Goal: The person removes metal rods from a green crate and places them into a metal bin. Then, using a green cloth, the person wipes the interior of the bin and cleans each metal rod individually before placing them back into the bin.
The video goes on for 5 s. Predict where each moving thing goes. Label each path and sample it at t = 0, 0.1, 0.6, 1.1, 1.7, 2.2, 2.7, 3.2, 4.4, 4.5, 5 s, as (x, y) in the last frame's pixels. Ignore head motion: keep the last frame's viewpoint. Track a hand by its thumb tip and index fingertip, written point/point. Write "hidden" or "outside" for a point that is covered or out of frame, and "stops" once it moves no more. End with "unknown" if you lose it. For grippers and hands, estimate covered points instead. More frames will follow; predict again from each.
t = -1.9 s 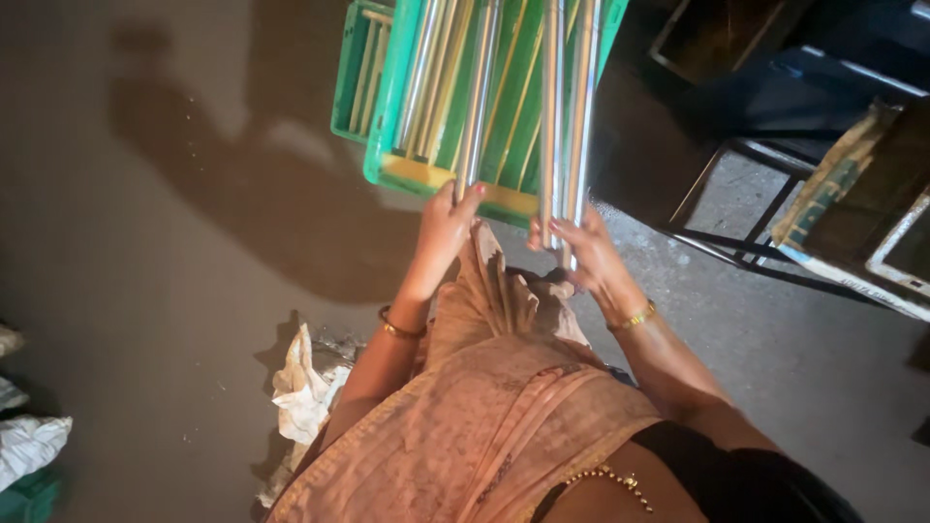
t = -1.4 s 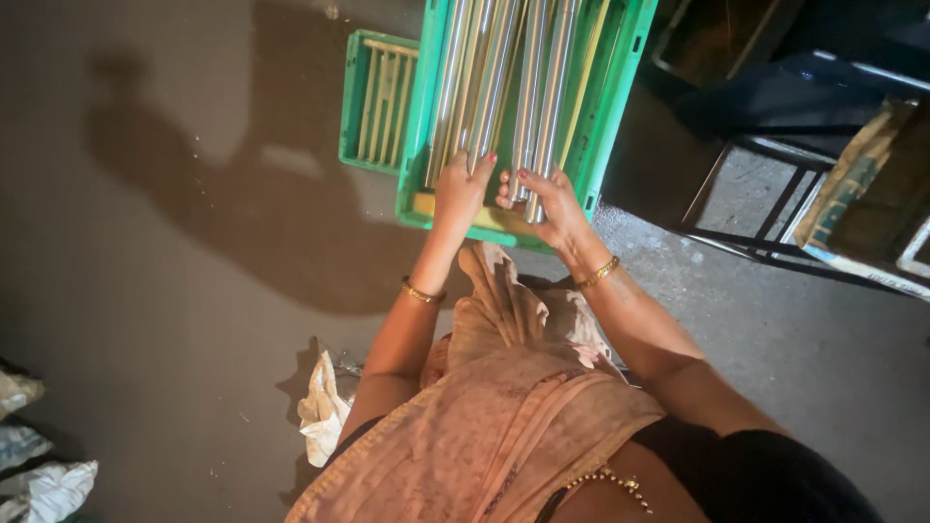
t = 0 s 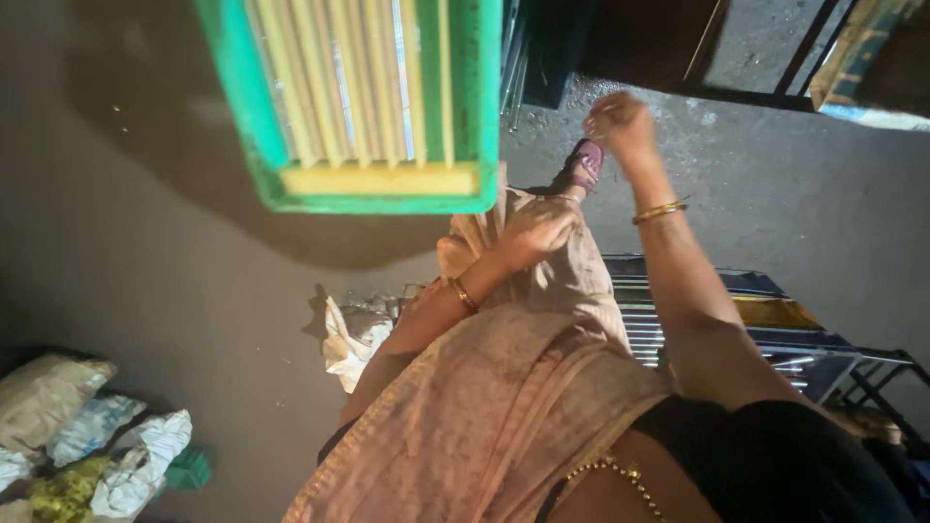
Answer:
shiny metal rod: (510, 58) (510, 58) (526, 54) (534, 56) (586, 122) (578, 87) (432, 22) (418, 30) (402, 77) stops
shiny metal rod: (520, 64) (520, 64) (520, 64) (545, 63) (614, 121) (668, 58) outside (471, 9) hidden hidden hidden
green crate with slotted dividers: (201, 99) (201, 99) (201, 99) (201, 99) (201, 99) (201, 99) (201, 99) (201, 99) (201, 99) (201, 99) (235, 130)
left hand: (572, 228)/(577, 219) (571, 196)/(572, 182) (523, 81)/(509, 74) (544, 66)/(532, 91) (585, 159)/(585, 174) (550, 216)/(549, 212) (458, 111)/(450, 125) (452, 95)/(428, 108) (333, 144)/(336, 141) (318, 127)/(320, 125) (317, 120)/(317, 113)
right hand: (593, 112)/(593, 102) (575, 123)/(574, 115) (516, 101)/(509, 97) (528, 75)/(522, 83) (613, 156)/(609, 168) (653, 177)/(645, 175) (504, 85)/(497, 94) (463, 108)/(491, 68) (341, 149)/(341, 147) (322, 131)/(325, 132) (307, 76)/(322, 83)

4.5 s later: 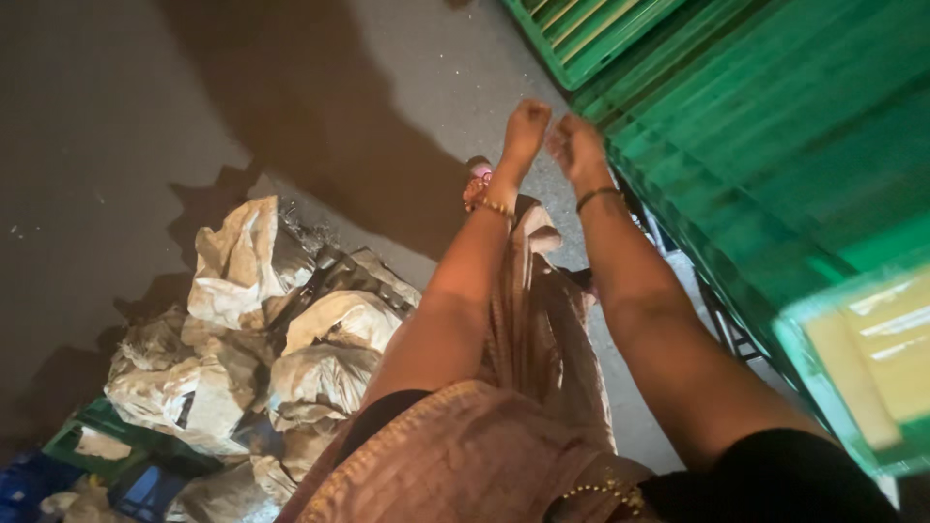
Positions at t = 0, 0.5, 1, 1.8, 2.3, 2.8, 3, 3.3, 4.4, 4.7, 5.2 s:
green crate with slotted dividers: (589, 29) (563, 50) (577, 18) (437, 240) outside outside outside outside outside stops
left hand: (556, 89)/(554, 85) (536, 65)/(538, 55) (480, 100)/(478, 92) (378, 350)/(322, 322) (710, 277)/(634, 187) (710, 225)/(681, 166) (712, 232)/(679, 168) (719, 219)/(656, 159) outside outside outside
right hand: (556, 96)/(556, 100) (577, 18)/(565, 32) (564, 50)/(561, 53) (540, 301)/(565, 262) (818, 398)/(855, 367) (808, 345)/(851, 315) (795, 340)/(833, 308) (772, 318)/(808, 297) outside outside outside

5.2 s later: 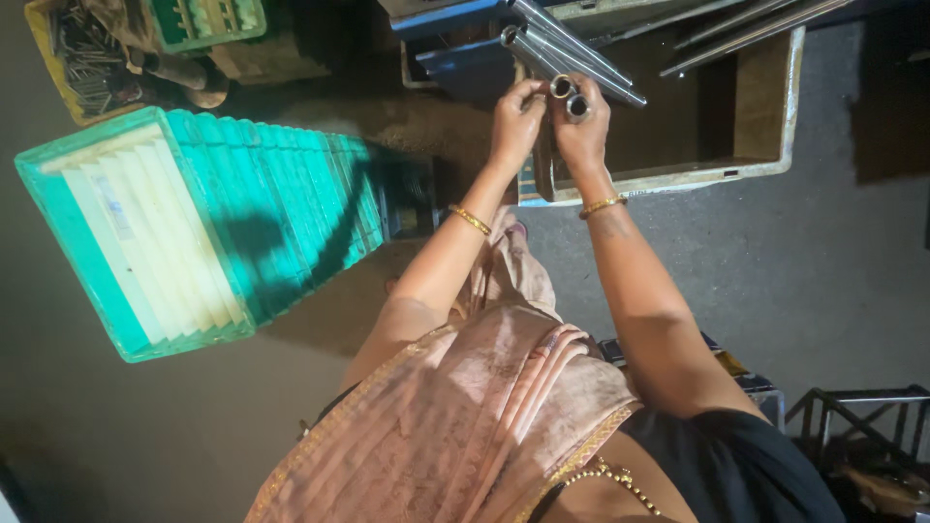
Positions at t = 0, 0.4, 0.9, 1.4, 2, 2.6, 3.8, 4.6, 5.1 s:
pair of shiny metal rods: (568, 102) (600, 115) (632, 108) (669, 105) (709, 128) (581, 228) (404, 214) (426, 229) (422, 229)
pair of shiny metal rods: (555, 61) (554, 67) (554, 72) (630, 68) (569, 58) (433, 195) (394, 232) (406, 237) (401, 230)
left hand: (546, 85)/(548, 69) (554, 33)/(528, 19) (556, 26)/(519, 11) (650, 70)/(655, 42) (600, 46)/(593, 36) (435, 173)/(431, 180) (396, 214)/(387, 214) (406, 252)/(402, 249) (417, 254)/(413, 253)
right hand: (552, 92)/(564, 76) (580, 107)/(589, 95) (604, 104)/(623, 87) (636, 97)/(661, 77) (669, 118)/(705, 106) (574, 210)/(588, 210) (398, 224)/(391, 215) (434, 259)/(418, 250) (441, 261)/(418, 238)

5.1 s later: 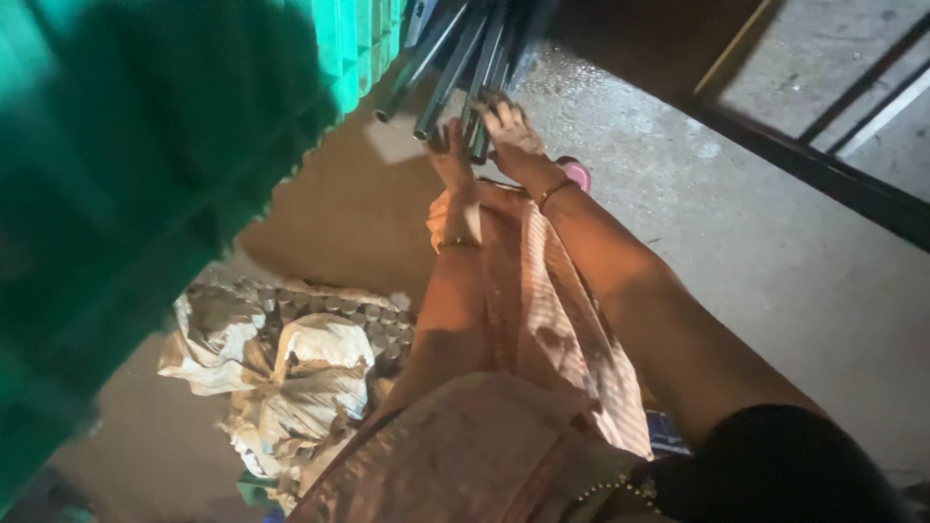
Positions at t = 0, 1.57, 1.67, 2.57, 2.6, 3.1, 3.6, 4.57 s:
pair of shiny metal rods: (490, 80) (515, 90) (515, 90) (515, 90) (515, 90) (515, 90) (515, 90) hidden
shiny metal rod: hidden hidden hidden hidden hidden hidden (661, 407) (448, 102)

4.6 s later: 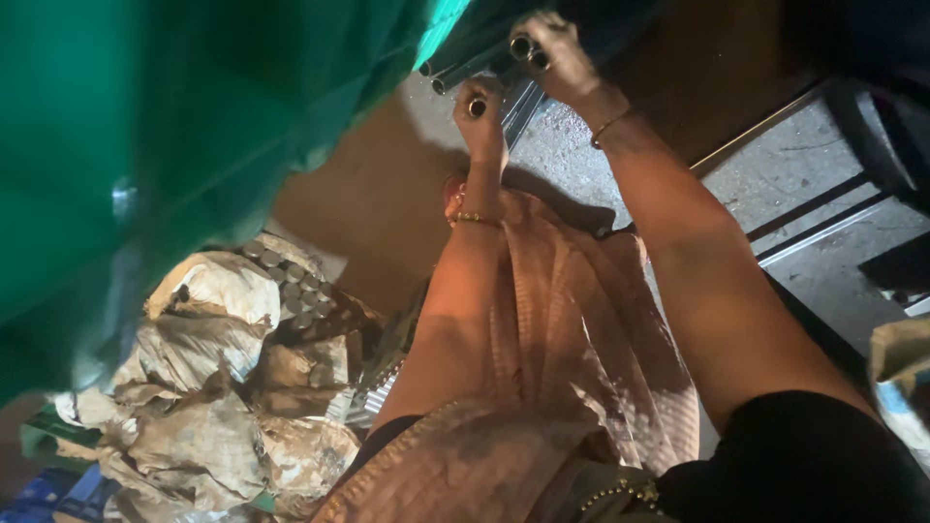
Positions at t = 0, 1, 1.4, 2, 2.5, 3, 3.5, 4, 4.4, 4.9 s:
left hand: (497, 73)/(490, 81) (452, 96)/(442, 85) (506, 159)/(516, 160) outside outside outside outside (916, 508)/outside (817, 481)/outside (559, 368)/(539, 322)

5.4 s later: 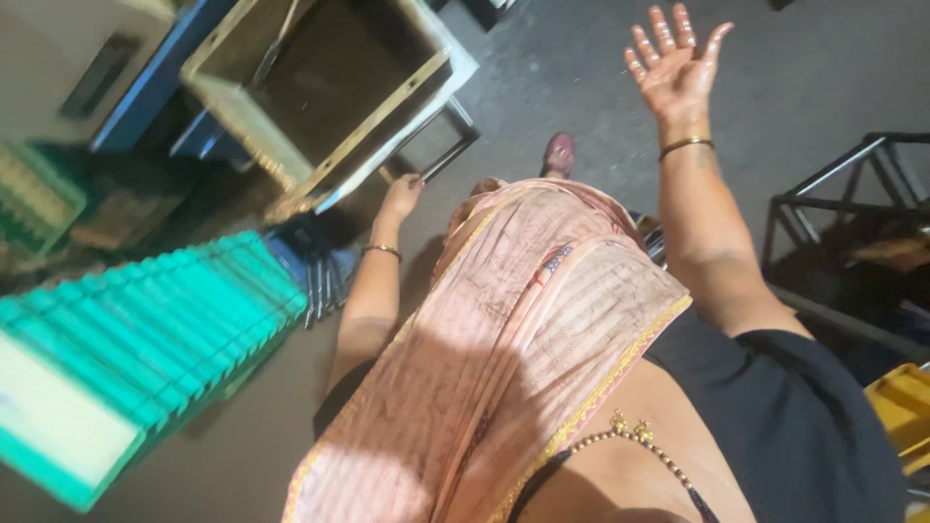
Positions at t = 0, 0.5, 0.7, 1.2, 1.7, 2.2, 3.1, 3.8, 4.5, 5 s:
left hand: (436, 171)/(430, 170) outside outside outside outside outside outside outside outside outside
right hand: (748, 0)/outside outside outside outside outside outside outside outside outside outside

